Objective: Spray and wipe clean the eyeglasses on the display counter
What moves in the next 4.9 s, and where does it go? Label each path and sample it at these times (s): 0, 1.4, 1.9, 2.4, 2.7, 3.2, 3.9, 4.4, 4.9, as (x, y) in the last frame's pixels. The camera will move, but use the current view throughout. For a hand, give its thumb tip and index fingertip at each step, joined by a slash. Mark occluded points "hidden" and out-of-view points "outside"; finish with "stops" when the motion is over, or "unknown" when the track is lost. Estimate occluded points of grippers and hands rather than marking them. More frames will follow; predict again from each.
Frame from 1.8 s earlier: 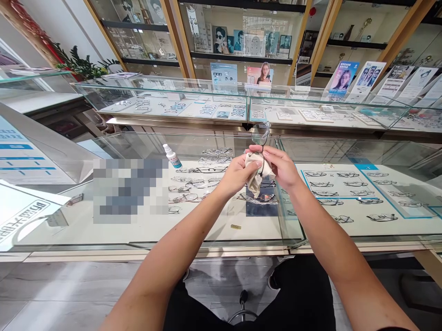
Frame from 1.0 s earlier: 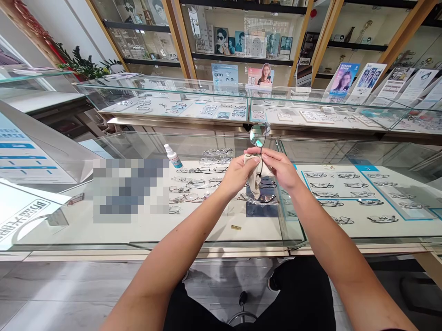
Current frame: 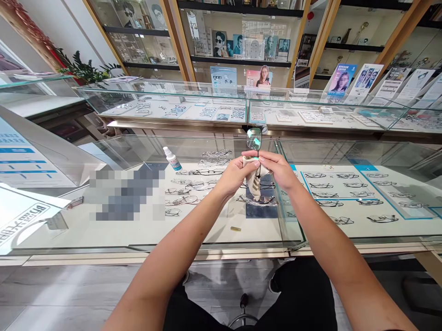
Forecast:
thin half-rim eyeglasses: (258, 152) (261, 149) (258, 151) (262, 148) (259, 150) (263, 150) (274, 144) (264, 149) (255, 159)
cream cleaning cloth: (253, 177) (255, 171) (250, 175) (258, 174) (255, 174) (254, 175) (214, 150) (194, 162) (194, 162)
left hand: (264, 162)/(257, 166) (267, 165)/(259, 163) (255, 154)/(251, 167) (266, 168)/(264, 166) (267, 164)/(260, 166) (254, 152)/(253, 166) (196, 135)/(204, 137) (209, 136)/(199, 128) (257, 168)/(251, 141)
right hand: (256, 157)/(243, 156) (258, 152)/(247, 151) (255, 154)/(241, 153) (263, 148)/(254, 150) (258, 152)/(248, 152) (262, 148)/(250, 149) (273, 142)/(264, 142) (266, 151)/(259, 159) (263, 162)/(262, 175)

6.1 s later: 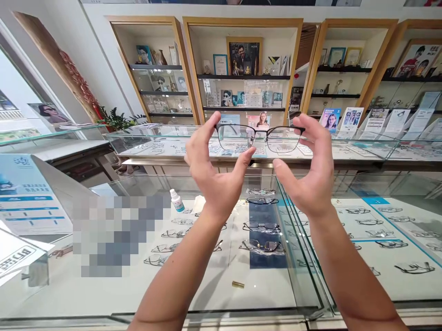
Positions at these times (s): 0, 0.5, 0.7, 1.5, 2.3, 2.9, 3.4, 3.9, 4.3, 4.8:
thin half-rim eyeglasses: (260, 137) (260, 136) (262, 135) (261, 138) (259, 139) (263, 136) (261, 135) (263, 139) (268, 142) (270, 143)
left hand: (254, 150)/(219, 114) (254, 150)/(220, 118) (256, 150)/(221, 118) (254, 152)/(222, 128) (257, 154)/(224, 129) (256, 151)/(224, 126) (252, 148)/(224, 126) (253, 150)/(221, 128) (261, 155)/(226, 132) (262, 154)/(231, 130)
right hand: (279, 161)/(297, 118) (274, 154)/(296, 123) (275, 154)/(298, 121) (279, 153)/(291, 123) (276, 155)/(283, 128) (279, 152)/(293, 123) (278, 152)/(294, 121) (307, 146)/(303, 127) (310, 137)/(302, 128) (313, 137)/(305, 130)

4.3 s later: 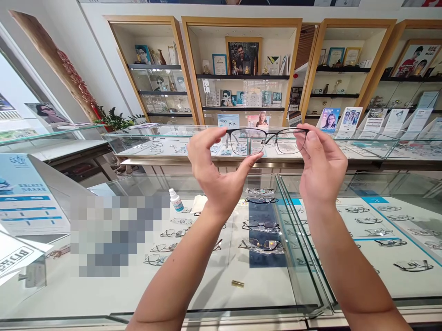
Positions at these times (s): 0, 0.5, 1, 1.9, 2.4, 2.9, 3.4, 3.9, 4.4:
thin half-rim eyeglasses: (267, 140) (269, 141) (268, 139) (256, 230) (258, 329) (268, 281) (259, 222) (266, 198) (264, 199)
left hand: (261, 153)/(224, 129) (261, 152)/(230, 128) (258, 149)/(231, 125) (253, 244)/(221, 205) outside/(235, 282) (253, 308)/(239, 282) (261, 221)/(256, 224) (262, 204)/(261, 205) (262, 208)/(261, 209)
right hand: (310, 135)/(301, 126) (313, 134)/(304, 128) (312, 135)/(305, 131) (313, 225)/(293, 212) outside (274, 304)/(270, 290) (274, 230)/(272, 231) (294, 189)/(307, 201) (286, 188)/(302, 200)

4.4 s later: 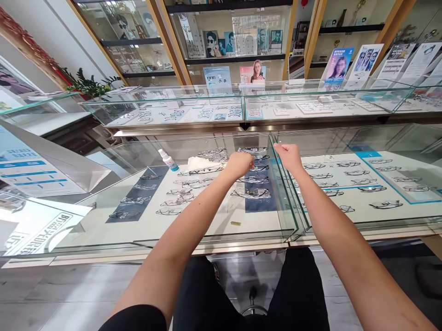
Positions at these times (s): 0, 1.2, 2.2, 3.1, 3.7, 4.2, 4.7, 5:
black-framed eyeglasses: (260, 160) (235, 150) (242, 156) stops
left hand: (251, 165)/(251, 166) (234, 149)/(232, 153) (241, 159)/(240, 161) (244, 162)/(242, 163) (243, 160)/(240, 161) stops
right hand: (274, 144)/(288, 155) (286, 134)/(285, 157) (249, 163)/(258, 158) (249, 160)/(259, 157) (251, 160)/(262, 154) (250, 162)/(261, 155) (252, 160)/(267, 153) (254, 157)/(269, 151)

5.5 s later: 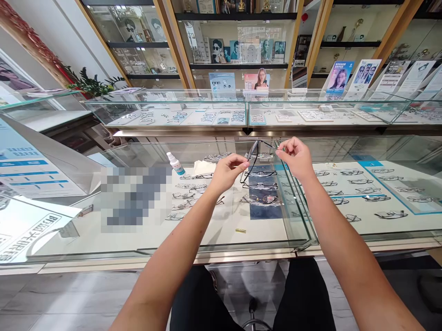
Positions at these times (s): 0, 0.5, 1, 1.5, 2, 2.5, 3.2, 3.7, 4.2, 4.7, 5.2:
black-framed eyeglasses: (253, 164) (251, 163) (254, 165) (255, 165) (256, 168) (252, 168) (260, 149) (257, 165) stops
left hand: (253, 164)/(248, 165) (251, 160)/(247, 163) (257, 166)/(252, 167) (254, 163)/(249, 166) (252, 160)/(247, 164) (237, 151)/(231, 155) (248, 158)/(243, 162) (253, 163)/(248, 168) (253, 162)/(248, 165) (255, 165)/(252, 167) (249, 160)/(246, 159)
right hand: (275, 152)/(291, 152) (255, 162)/(271, 164) (253, 164)/(269, 163) (257, 164)/(270, 163) (260, 163)/(272, 162) (263, 159)/(275, 161) (266, 157)/(269, 156) (277, 150)/(276, 147) (263, 161)/(263, 158) (248, 174)/(246, 170) (252, 170)/(249, 164)

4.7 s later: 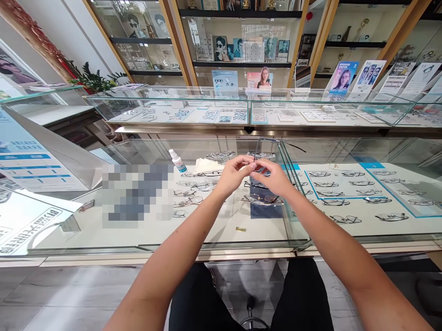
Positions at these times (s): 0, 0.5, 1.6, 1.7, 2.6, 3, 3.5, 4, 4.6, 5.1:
black-framed eyeglasses: (256, 162) (257, 163) (264, 159) (264, 160) (265, 158) (265, 159) (260, 162) (257, 165) (264, 158) (265, 155)
small white spray bottle: (178, 161) (178, 161) (176, 161) (176, 161) (214, 147) (226, 156) (235, 163) (238, 162) (243, 167) (210, 148)
left hand: (258, 164)/(254, 166) (251, 159)/(248, 158) (186, 151)/(172, 155) (187, 152)/(174, 156) (219, 140)/(219, 144) (222, 137)/(236, 154) (240, 148)/(242, 163) (243, 152)/(243, 165) (252, 164)/(247, 172) (221, 144)/(219, 151)
right hand: (250, 173)/(248, 169) (254, 169)/(251, 163) (260, 166)/(256, 160) (260, 166)/(256, 161) (261, 160)/(257, 161) (263, 158)/(256, 163) (257, 165)/(249, 170) (254, 168)/(246, 175) (263, 156)/(253, 162) (267, 155)/(258, 158)

